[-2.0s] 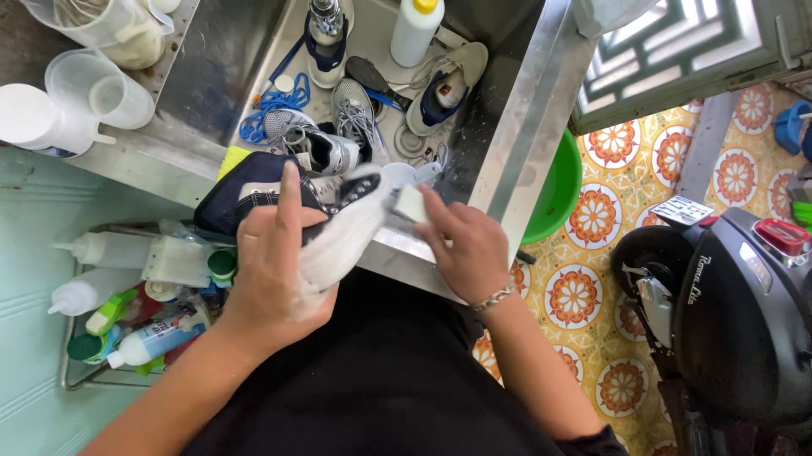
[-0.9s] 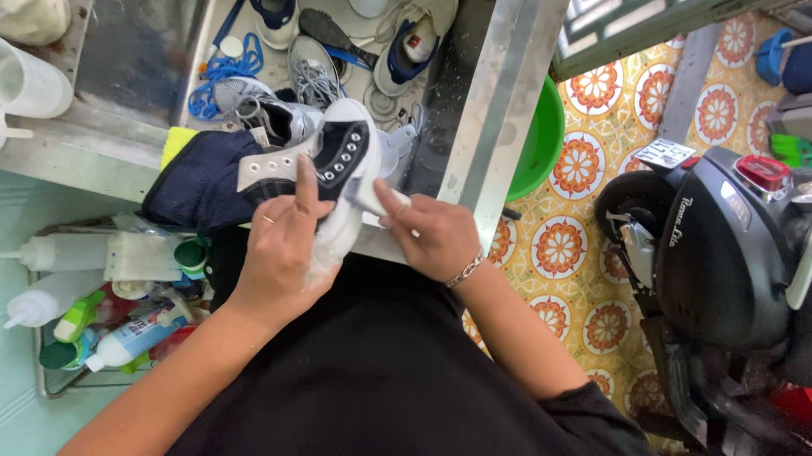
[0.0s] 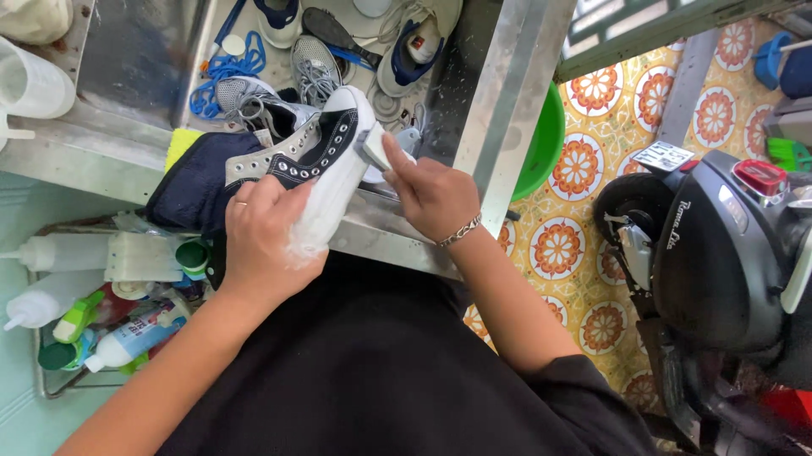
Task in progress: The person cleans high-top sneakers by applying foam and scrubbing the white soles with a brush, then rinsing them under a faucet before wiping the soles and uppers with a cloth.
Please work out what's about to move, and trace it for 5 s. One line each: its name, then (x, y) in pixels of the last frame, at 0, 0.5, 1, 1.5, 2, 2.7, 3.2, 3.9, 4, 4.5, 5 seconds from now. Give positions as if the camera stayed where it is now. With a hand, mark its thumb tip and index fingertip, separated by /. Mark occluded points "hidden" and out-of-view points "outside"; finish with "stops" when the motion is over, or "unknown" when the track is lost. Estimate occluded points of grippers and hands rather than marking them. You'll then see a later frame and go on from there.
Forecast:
black high-top sneaker with white sole: (315, 165) (317, 159) (311, 159) (308, 166) (309, 163) (322, 185) (312, 184) (304, 182) (302, 179) (293, 196) (294, 173)
white scrub brush: (376, 148) (337, 208) (375, 137) (333, 191) (365, 149) (362, 204) (402, 132) (370, 163) (348, 190) (414, 105) (422, 126)
left hand: (318, 240)/(314, 185) (313, 231)/(305, 182) (302, 228)/(288, 181) (301, 226)/(290, 181) (303, 225)/(293, 177) (309, 252)/(318, 207) (295, 254)/(303, 207) (293, 254)/(294, 206) (291, 253)/(293, 204) (267, 263)/(270, 210) (260, 237)/(284, 175)
right hand: (381, 185)/(369, 144) (366, 224)/(347, 189) (387, 178)/(374, 138) (359, 205)/(345, 166) (371, 195)/(355, 154) (391, 228)/(375, 189) (405, 167)/(399, 126) (392, 202)/(366, 162) (387, 210)/(362, 170) (417, 137)/(415, 102) (379, 165)/(379, 160)

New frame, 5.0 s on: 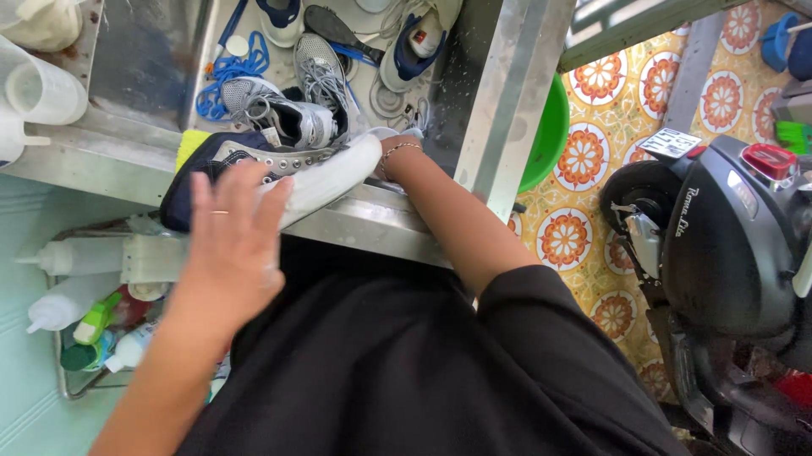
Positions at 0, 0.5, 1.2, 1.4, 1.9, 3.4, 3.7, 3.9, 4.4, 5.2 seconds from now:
black high-top sneaker with white sole: (297, 175) (275, 199) (286, 188) (287, 188) (292, 187) (301, 158) (329, 171) (388, 170) (404, 164) (349, 153)
white scrub brush: (421, 125) (431, 147) (386, 210) (415, 180) (426, 192) (422, 184) (415, 211) (452, 202) (439, 203) (405, 236)
left hand: (266, 239)/(288, 178) (375, 209)/(349, 152) (377, 217)/(377, 175) (381, 216)/(381, 180) (382, 230)/(383, 159) (393, 205)/(389, 160) (397, 219)/(395, 167) (416, 209)/(411, 160) (408, 221)/(417, 176) (386, 225)/(398, 193)
right hand: (380, 165)/(379, 161) (433, 176)/(437, 134) (400, 240)/(395, 203) (427, 211)/(424, 168) (438, 215)/(430, 179) (431, 206)/(433, 165) (441, 221)/(437, 187) (466, 232)/(478, 191) (451, 230)/(454, 190) (421, 258)/(414, 225)

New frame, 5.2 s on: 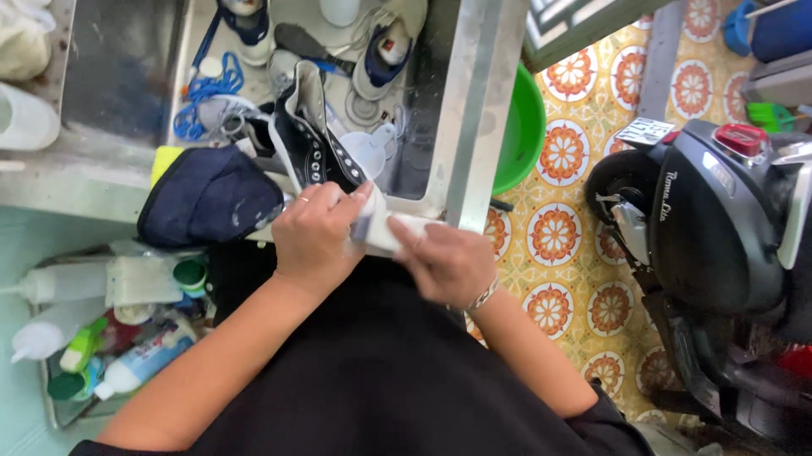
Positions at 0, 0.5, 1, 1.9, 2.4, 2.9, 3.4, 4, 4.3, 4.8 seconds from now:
black high-top sneaker with white sole: (320, 155) (260, 167) (283, 149) (281, 182) (291, 179) (342, 179) (359, 189) (348, 173) (345, 156) (348, 151)
white scrub brush: (383, 232) (319, 227) hidden hidden (380, 139) (375, 191) (417, 148) (393, 164) (383, 191) (363, 236)
left hand: (364, 223)/(371, 190) (302, 248)/(300, 190) (296, 224)/(264, 164) (298, 257)/(252, 238) (317, 265)/(284, 200) (338, 265)/(334, 196) (336, 279)/(348, 212) (342, 255)/(320, 171) (347, 236)/(332, 163) (352, 243)/(333, 170)
right hand: (401, 254)/(390, 220) (344, 245)/(320, 213) (355, 168)/(370, 81) (375, 176)/(376, 158) (391, 156)/(405, 155) (406, 217)/(391, 183) (434, 184)/(419, 140) (411, 197)/(400, 154) (400, 222)/(387, 183) (386, 256)/(372, 218)

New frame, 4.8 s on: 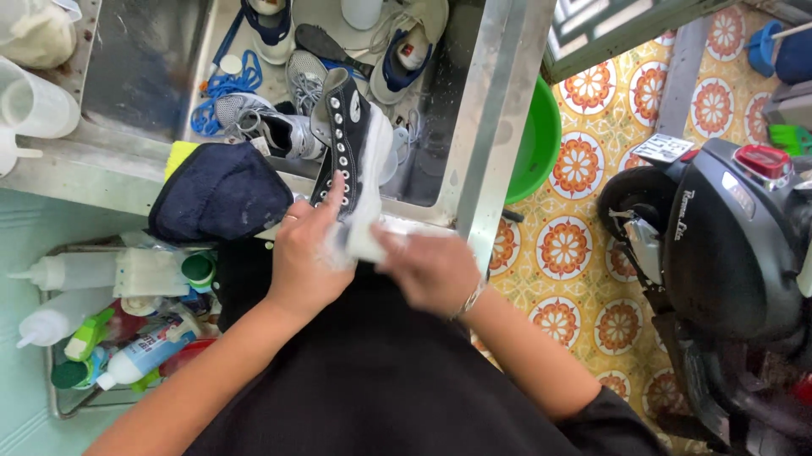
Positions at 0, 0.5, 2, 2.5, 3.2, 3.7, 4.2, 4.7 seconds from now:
black high-top sneaker with white sole: (353, 158) (316, 202) (326, 210) (340, 224) (289, 223) (367, 210) (322, 226) (287, 195)
white scrub brush: (364, 242) (367, 192) (384, 208) (381, 210) (367, 187) (387, 239) (409, 174) (390, 178)
left hand: (353, 249)/(338, 176) (317, 288)/(303, 208) (329, 305)/(311, 224) (311, 312)/(328, 244) (266, 321)/(271, 241) (327, 297)/(350, 231) (265, 310)/(284, 238) (310, 245)/(348, 171)
right hand: (387, 263)/(374, 225) (390, 216)/(380, 174) (393, 242)/(382, 203) (400, 239)/(389, 204) (374, 226)/(364, 189) (403, 265)/(395, 227) (412, 201)/(411, 172) (394, 208)/(386, 189)

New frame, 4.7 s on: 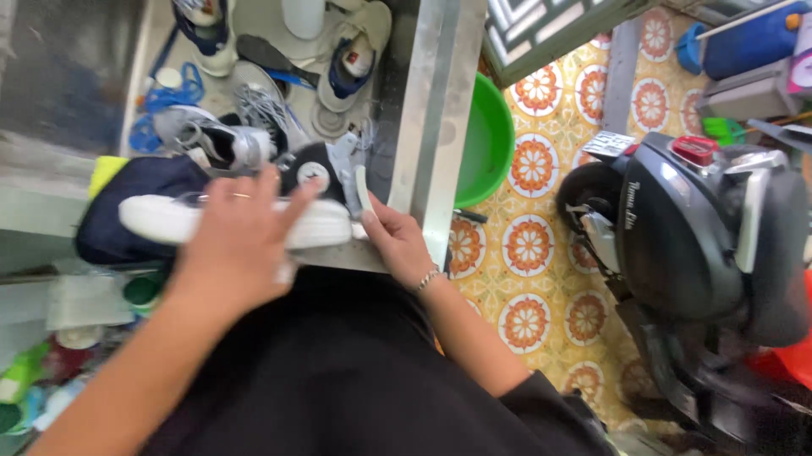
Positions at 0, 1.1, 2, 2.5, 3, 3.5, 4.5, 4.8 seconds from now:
black high-top sneaker with white sole: (254, 213) (292, 205) (297, 212) (340, 209) (344, 192) (332, 208) (296, 215) (296, 200)
white scrub brush: (360, 190) (366, 249) (393, 228) (405, 239) (341, 251) (449, 100) (366, 172) (375, 192)
left hand: (281, 260)/(311, 185) (370, 235)/(356, 206) (368, 239)/(346, 212) (368, 238)/(339, 210) (364, 252)/(340, 169) (336, 252)/(331, 184) (314, 269)/(244, 208) (325, 244)/(302, 192)
right hand: (366, 218)/(359, 201) (388, 260)/(383, 226) (405, 253)/(399, 217) (412, 255)/(410, 218) (366, 252)/(364, 218) (465, 121)/(482, 84) (398, 199)/(389, 186) (389, 231)/(387, 188)

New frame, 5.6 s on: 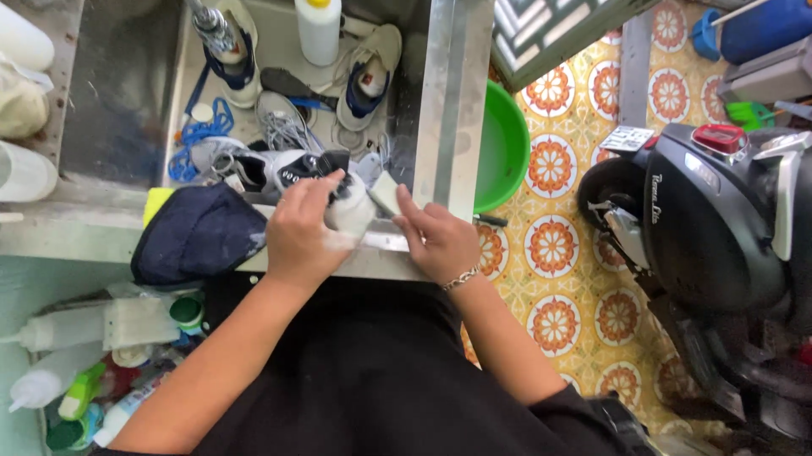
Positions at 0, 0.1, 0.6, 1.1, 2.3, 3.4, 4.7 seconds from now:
black high-top sneaker with white sole: (325, 190) (322, 184) (304, 185) (320, 179) (312, 220) (314, 201) (333, 222)
white scrub brush: (386, 195) (377, 201) (358, 206) (325, 246) (385, 171) (345, 116) (317, 125)
left hand: (357, 212)/(341, 175) (348, 213)/(334, 169) (342, 226)/(321, 182) (331, 240)/(286, 187) (284, 293)/(305, 250) (312, 297)/(280, 249) (294, 265)/(292, 268)
right hand: (398, 219)/(397, 189) (393, 229)/(389, 195) (375, 228)/(365, 194) (359, 267)/(343, 236) (405, 196)/(398, 171) (375, 148)/(370, 109) (378, 205)/(376, 198)

